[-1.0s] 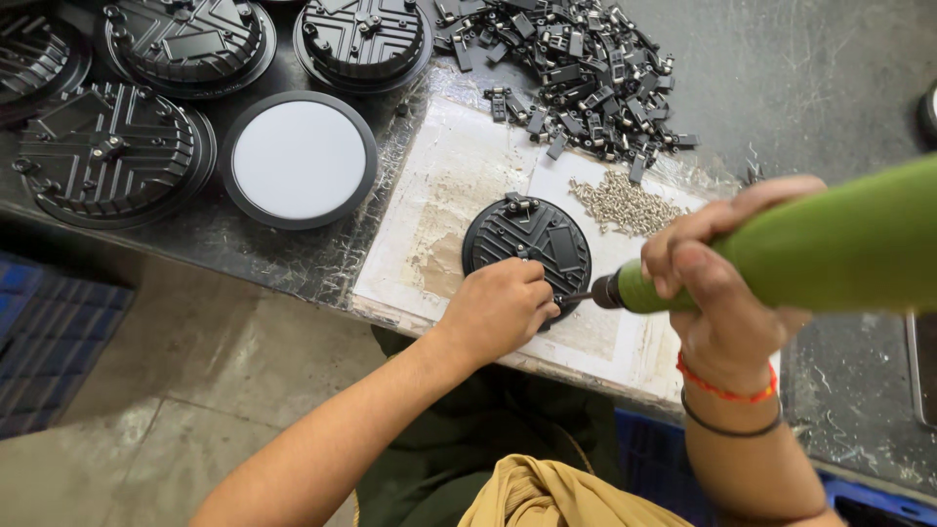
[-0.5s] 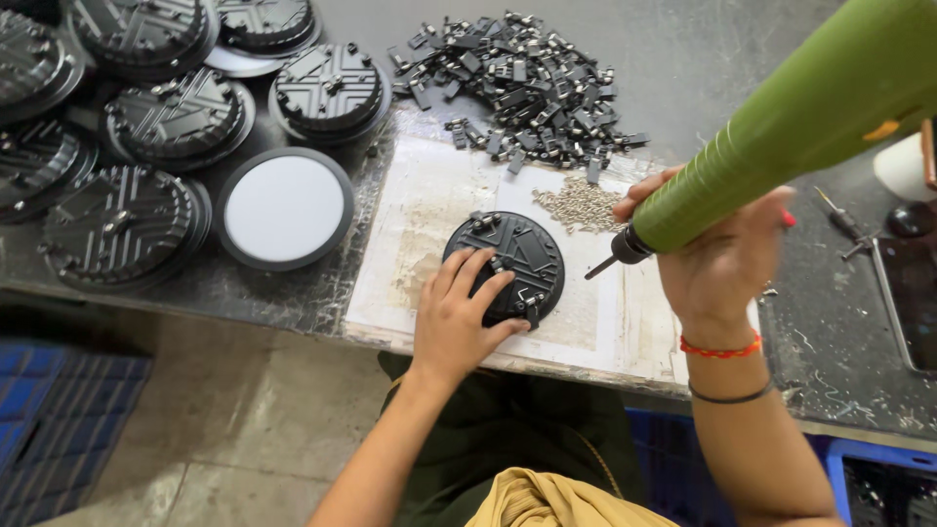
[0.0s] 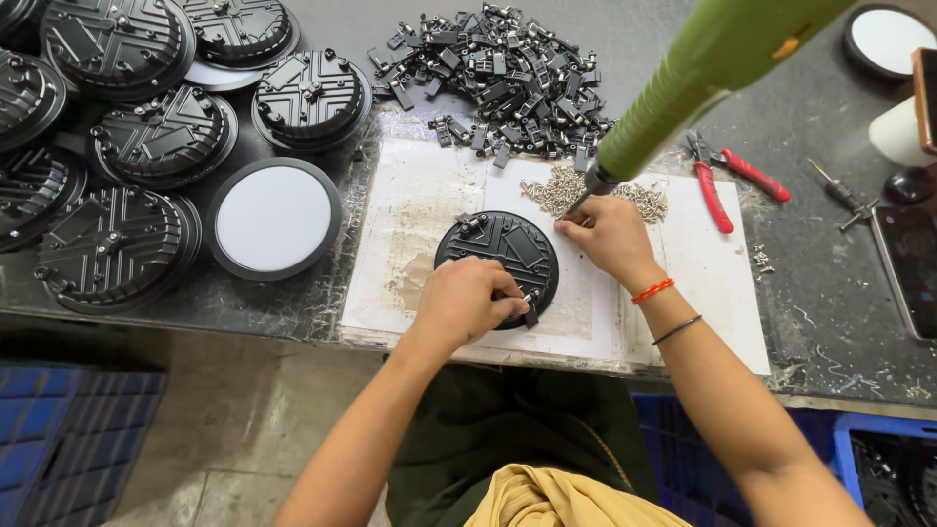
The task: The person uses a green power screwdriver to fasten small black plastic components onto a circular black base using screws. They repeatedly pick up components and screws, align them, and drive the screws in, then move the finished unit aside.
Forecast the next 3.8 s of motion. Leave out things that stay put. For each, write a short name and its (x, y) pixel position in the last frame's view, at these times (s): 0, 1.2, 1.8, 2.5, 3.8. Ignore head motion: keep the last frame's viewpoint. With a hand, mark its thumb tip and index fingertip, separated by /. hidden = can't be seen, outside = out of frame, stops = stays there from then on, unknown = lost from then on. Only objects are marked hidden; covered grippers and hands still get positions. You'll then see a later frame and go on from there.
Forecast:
green power screwdriver: (695, 73) (695, 73) (695, 73) (707, 206) (678, 200)
left hand: (526, 307)/(515, 301) (474, 258)/(467, 249) (477, 255)/(468, 246) (477, 257)/(467, 244) (468, 255)/(466, 243)
right hand: (551, 221)/(560, 214) (534, 308)/(524, 303) (546, 307)/(531, 296) (627, 201)/(649, 190) (575, 228)/(598, 207)

